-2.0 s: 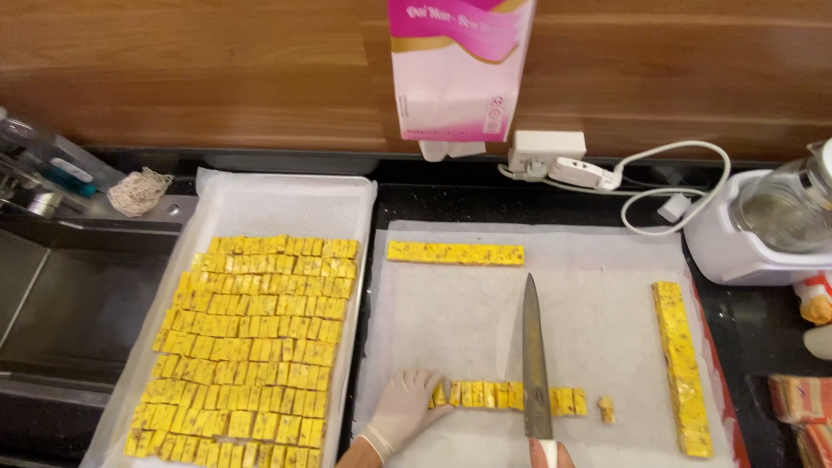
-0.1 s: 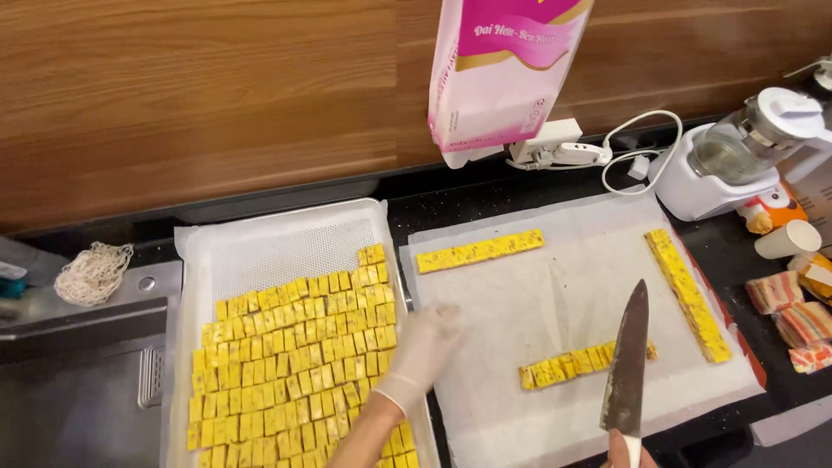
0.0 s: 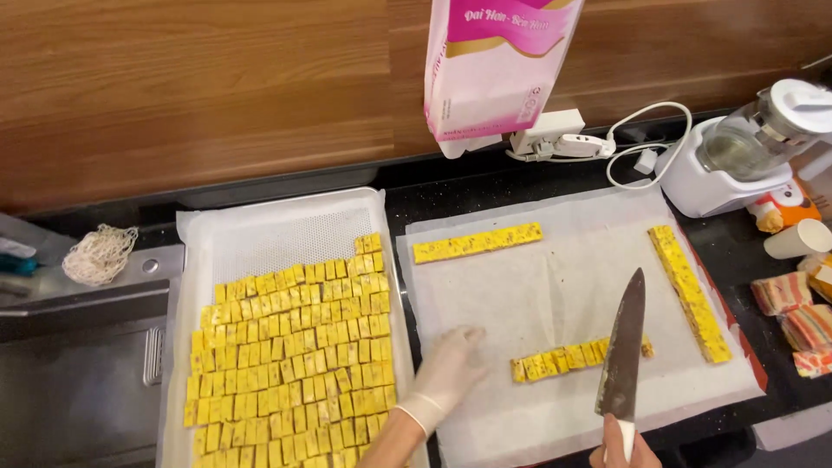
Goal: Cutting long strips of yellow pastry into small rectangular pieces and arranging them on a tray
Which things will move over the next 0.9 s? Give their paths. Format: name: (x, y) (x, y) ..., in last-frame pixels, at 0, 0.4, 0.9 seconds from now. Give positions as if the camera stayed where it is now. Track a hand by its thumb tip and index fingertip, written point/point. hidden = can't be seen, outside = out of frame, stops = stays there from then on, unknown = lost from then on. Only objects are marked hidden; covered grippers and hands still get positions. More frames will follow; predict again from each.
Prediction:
large knife with white handle: (621, 368) (634, 359) (649, 355)
left hand: (485, 365)/(484, 334) (515, 386)/(518, 366) (521, 394)/(514, 369)
right hand: (584, 451)/(582, 439) (629, 404)/(626, 426) (645, 395)/(642, 416)

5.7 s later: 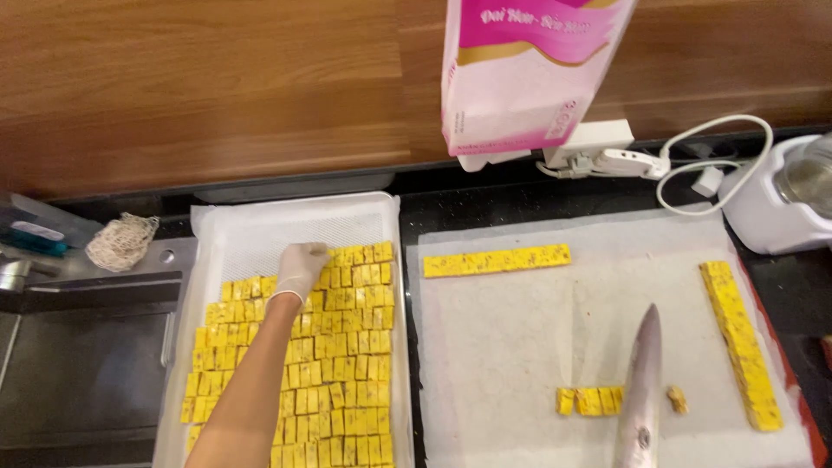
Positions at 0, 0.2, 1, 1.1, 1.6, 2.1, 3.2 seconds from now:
large knife with white handle: hidden hidden (680, 413) (685, 413) (631, 409) (622, 410) (642, 406)
bunch of cut yellow pastry pieces: (584, 400) (584, 400) (585, 398) (584, 399) (581, 404) (583, 411) (558, 402)
left hand: (330, 259)/(327, 252) (382, 279)/(383, 266) (578, 409)/(576, 383) (578, 412)/(575, 385) (584, 417)/(579, 390) (587, 424)/(585, 397) (544, 414)/(550, 385)

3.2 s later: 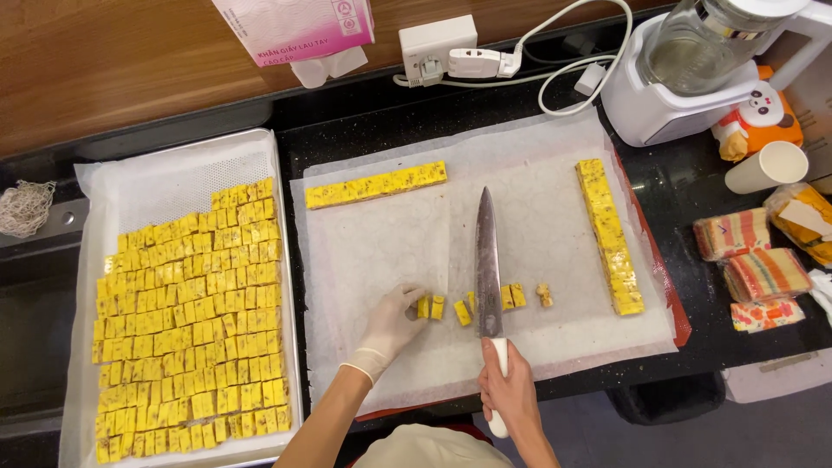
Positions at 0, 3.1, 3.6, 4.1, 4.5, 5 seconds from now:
large knife with white handle: (490, 296) hidden hidden (557, 289) (549, 301) (560, 301)
bunch of cut yellow pastry pieces: (437, 308) (211, 205) (200, 202) stops
bunch of cut yellow pastry pieces: (506, 298) (506, 298) (506, 298) (502, 296) (501, 295) (487, 295)
left hand: (424, 320)/(431, 295) (217, 211)/(216, 196) (199, 200)/(187, 185) (486, 320)/(479, 272) (497, 304)/(494, 290) (490, 300)/(488, 282)

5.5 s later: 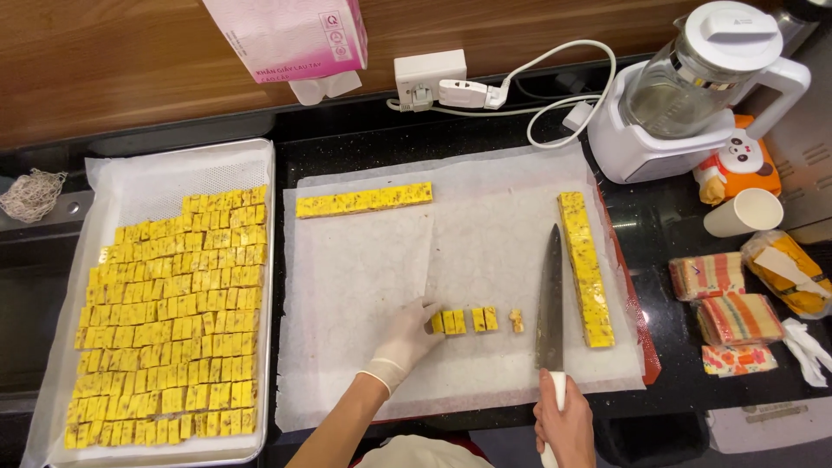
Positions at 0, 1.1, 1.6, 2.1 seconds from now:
large knife with white handle: (551, 331) (534, 331) (537, 335) (550, 337)
left hand: (441, 332)/(446, 309) (472, 341)/(461, 299) (473, 331)/(466, 303) (466, 320)/(458, 294)
right hand: (541, 374)/(535, 392) (524, 373)/(517, 396) (528, 376)/(524, 398) (537, 378)/(530, 398)

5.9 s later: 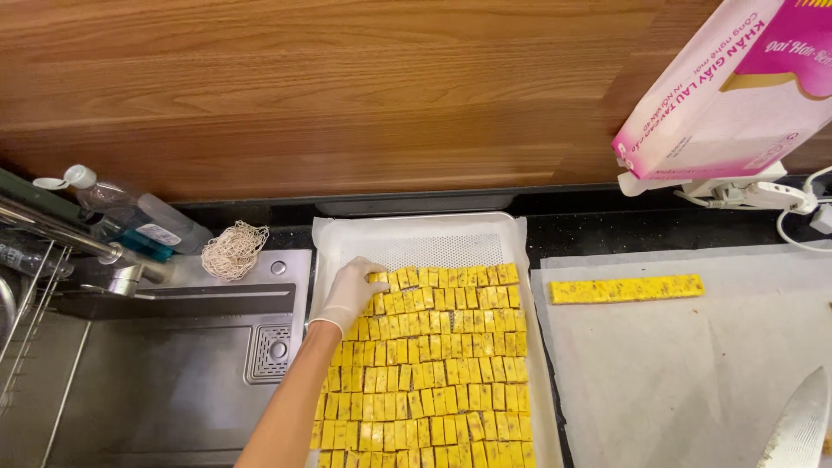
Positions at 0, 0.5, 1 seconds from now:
bunch of cut yellow pastry pieces: (381, 281) (394, 277) (409, 287)
left hand: (389, 285)/(386, 273) (408, 281)/(412, 272) (667, 433)/(660, 428)

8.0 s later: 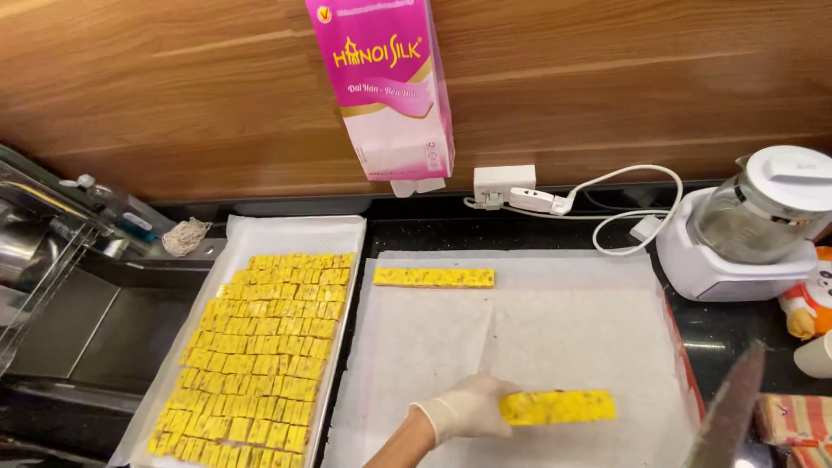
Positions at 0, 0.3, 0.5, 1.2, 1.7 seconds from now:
long yellow pastry strip: (533, 409) (482, 412) stops
left hand: (508, 431)/(527, 412) (461, 426)/(466, 418) (463, 421)/(475, 400) (544, 431)/(542, 399) (585, 364)/(608, 331)

